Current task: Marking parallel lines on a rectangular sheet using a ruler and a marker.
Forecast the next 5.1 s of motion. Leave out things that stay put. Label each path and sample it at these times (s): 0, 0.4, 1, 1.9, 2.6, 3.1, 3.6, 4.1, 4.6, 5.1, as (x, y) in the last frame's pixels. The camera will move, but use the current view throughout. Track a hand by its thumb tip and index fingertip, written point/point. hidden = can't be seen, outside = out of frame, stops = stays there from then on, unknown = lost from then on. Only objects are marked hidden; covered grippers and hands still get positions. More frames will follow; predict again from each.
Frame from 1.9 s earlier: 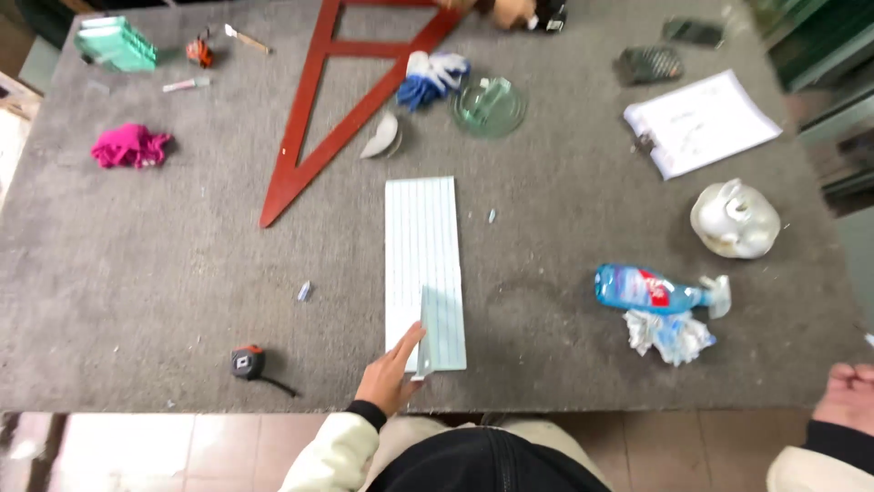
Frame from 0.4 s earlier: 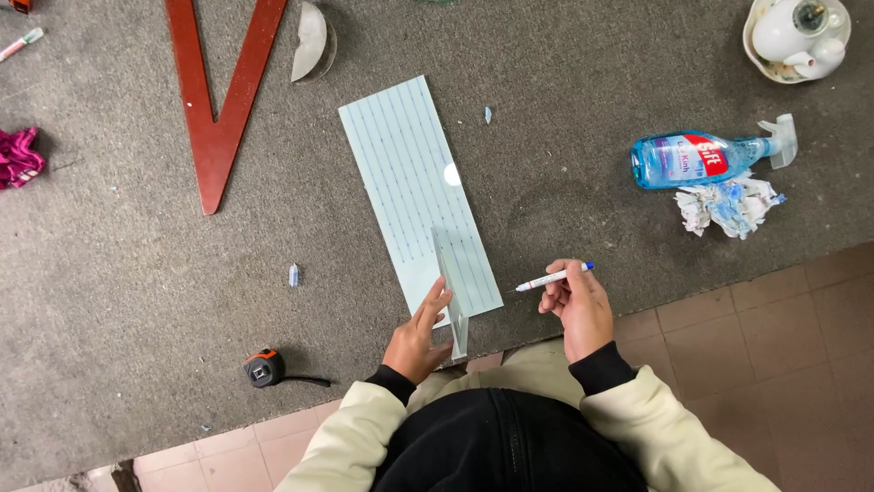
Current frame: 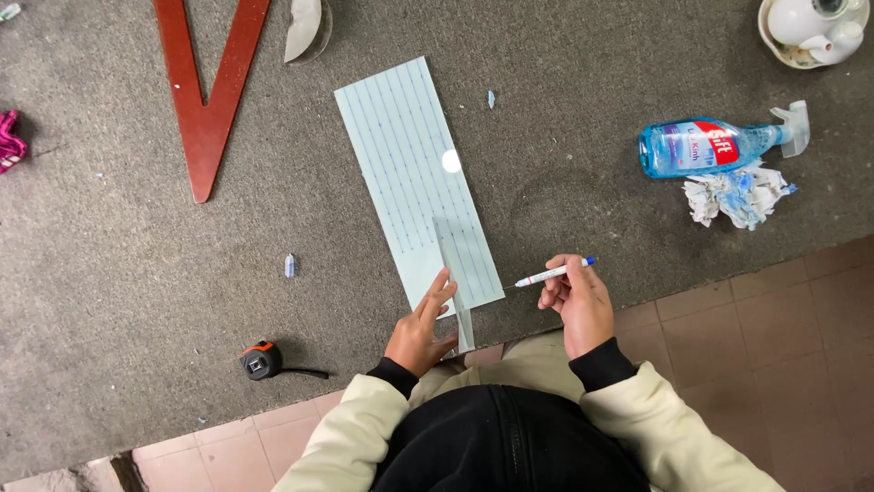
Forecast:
silver triangular speed square: (455, 290) (454, 288) (455, 290) (453, 289) (454, 289) (434, 294) (442, 294) stops
white marker with blue end: (552, 273) (534, 260) (469, 241) (466, 268) (478, 313) (514, 285) (507, 286) (485, 272) (464, 253) (452, 251)
left hand: (459, 329)/(457, 287) (459, 328)/(456, 287) (463, 329)/(457, 289) (463, 327)/(455, 287) (461, 329)/(455, 288) (435, 336)/(432, 292) (445, 335)/(442, 294) (449, 333)/(444, 292) (443, 337)/(443, 291) (441, 337)/(442, 293)
right hand: (576, 260)/(549, 268) (551, 250)/(529, 256) (470, 245)/(465, 235) (464, 273)/(455, 261) (478, 317)/(472, 309) (510, 286)/(501, 277) (505, 286)/(494, 276) (483, 273)/(474, 264) (466, 260)/(454, 246) (454, 258)/(442, 246)

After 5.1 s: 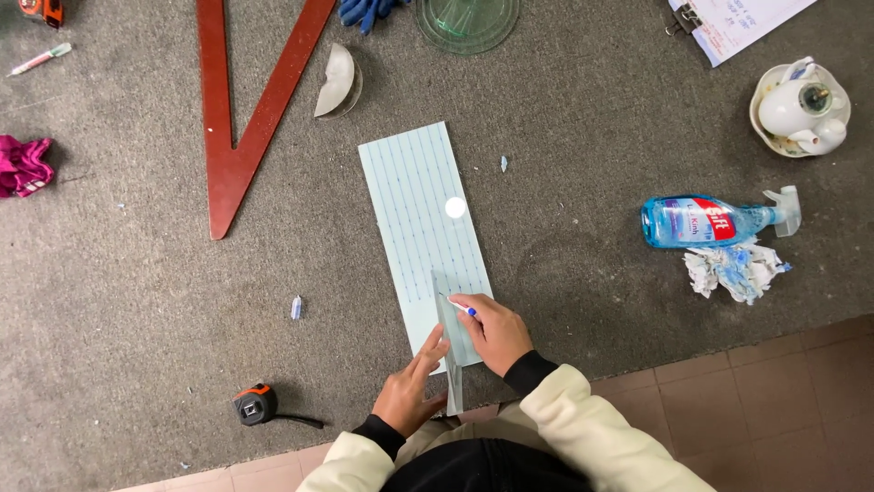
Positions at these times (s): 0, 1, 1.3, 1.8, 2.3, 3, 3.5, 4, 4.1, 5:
white marker with blue end: (462, 306) (460, 306) (458, 309) (461, 318) (475, 367) (513, 346) (508, 347) (493, 338) (487, 334) (458, 310)
right hand: (463, 313)/(452, 300) (461, 314)/(450, 300) (459, 315)/(449, 300) (460, 323)/(450, 307) (474, 373)/(467, 364) (514, 350)/(500, 341) (512, 353)/(498, 342) (496, 342)/(484, 332) (489, 337)/(478, 328) (459, 315)/(449, 304)

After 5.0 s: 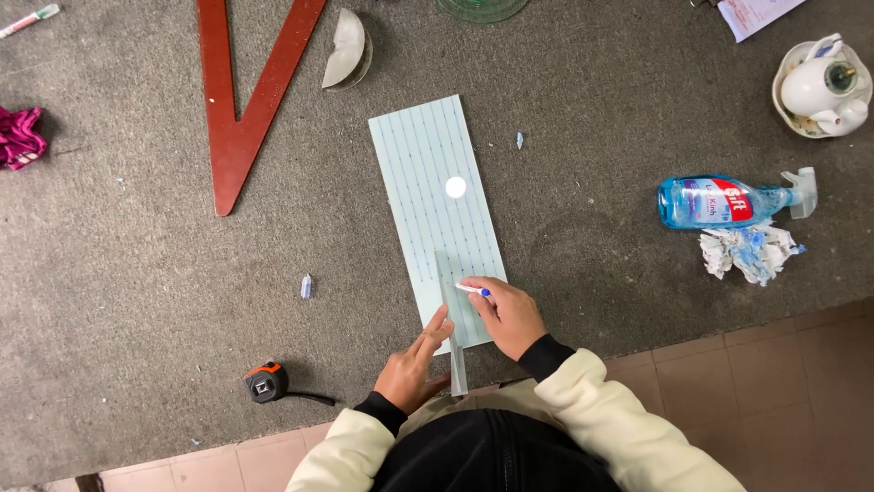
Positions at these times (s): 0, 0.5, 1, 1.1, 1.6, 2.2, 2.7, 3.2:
right hand: (473, 295)/(462, 283) (472, 294)/(461, 282) (471, 293)/(460, 279) (470, 293)/(459, 279) (468, 292)/(457, 278) (465, 295)/(453, 279) (463, 295)/(452, 279) (465, 311)/(453, 297)

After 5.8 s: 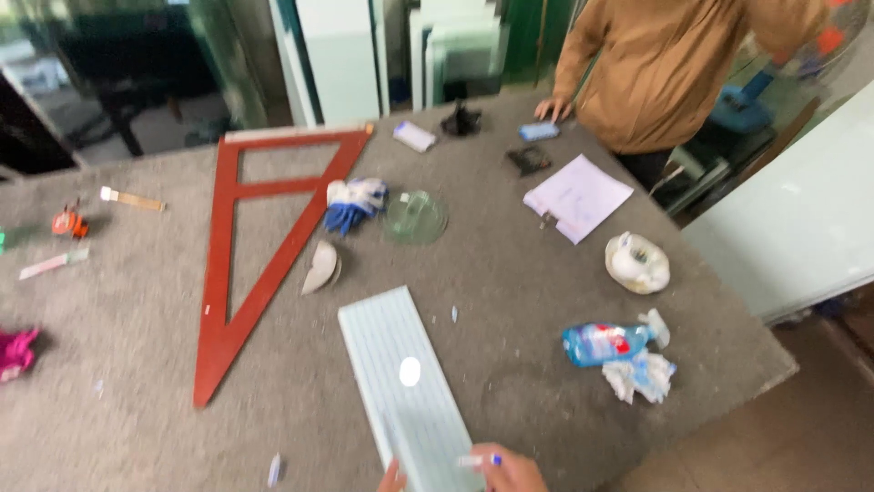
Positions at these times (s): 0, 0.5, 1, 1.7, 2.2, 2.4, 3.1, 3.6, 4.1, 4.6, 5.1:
silver triangular speed square: (407, 465) outside outside outside outside outside outside outside outside outside outside
white marker with blue end: hidden (474, 457) (476, 457) (473, 460) (457, 450) (440, 442) (416, 432) (412, 447) outside outside (458, 467)
left hand: (407, 482)/(407, 433) outside outside outside outside outside outside outside outside outside outside

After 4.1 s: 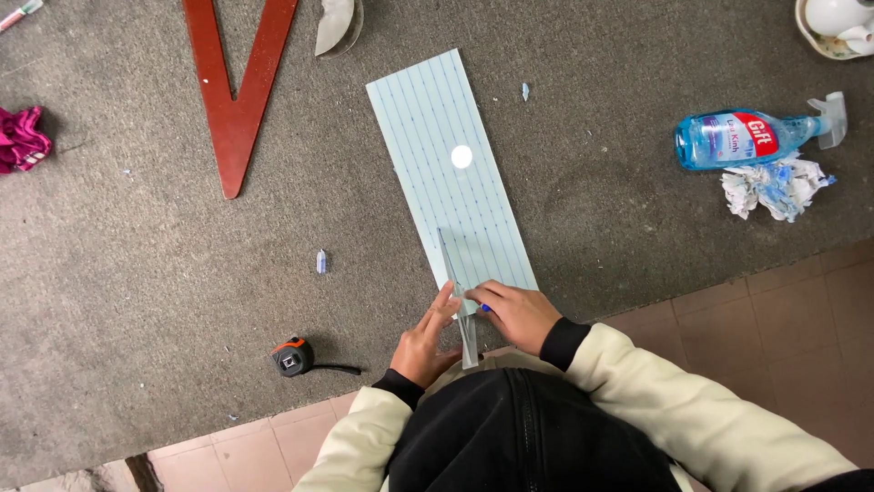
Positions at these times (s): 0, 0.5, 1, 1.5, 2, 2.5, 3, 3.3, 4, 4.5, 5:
silver triangular speed square: (460, 302) (459, 303) (445, 303) (446, 300) (448, 302) (449, 302) (449, 302) (449, 303) (450, 303) (350, 293) (244, 273)
white marker with blue end: (478, 303) (489, 327) (506, 281) (480, 268) (470, 266) (459, 255) (454, 255) (452, 260) (476, 324) (539, 258) (576, 264)
left hand: (468, 342)/(460, 305) (469, 342)/(460, 305) (453, 342)/(444, 307) (455, 341)/(445, 305) (454, 340)/(447, 305) (450, 341)/(446, 307) (452, 341)/(448, 307) (452, 341)/(449, 307) (454, 340)/(449, 304) (374, 326)/(332, 302) (287, 295)/(263, 291)
right hand: (476, 309)/(472, 302) (490, 333)/(482, 324) (508, 287)/(493, 275) (485, 273)/(471, 261) (473, 269)/(460, 257) (460, 261)/(449, 248) (456, 261)/(444, 248) (454, 265)/(440, 252) (479, 330)/(473, 324) (549, 266)/(530, 256) (590, 267)/(569, 257)

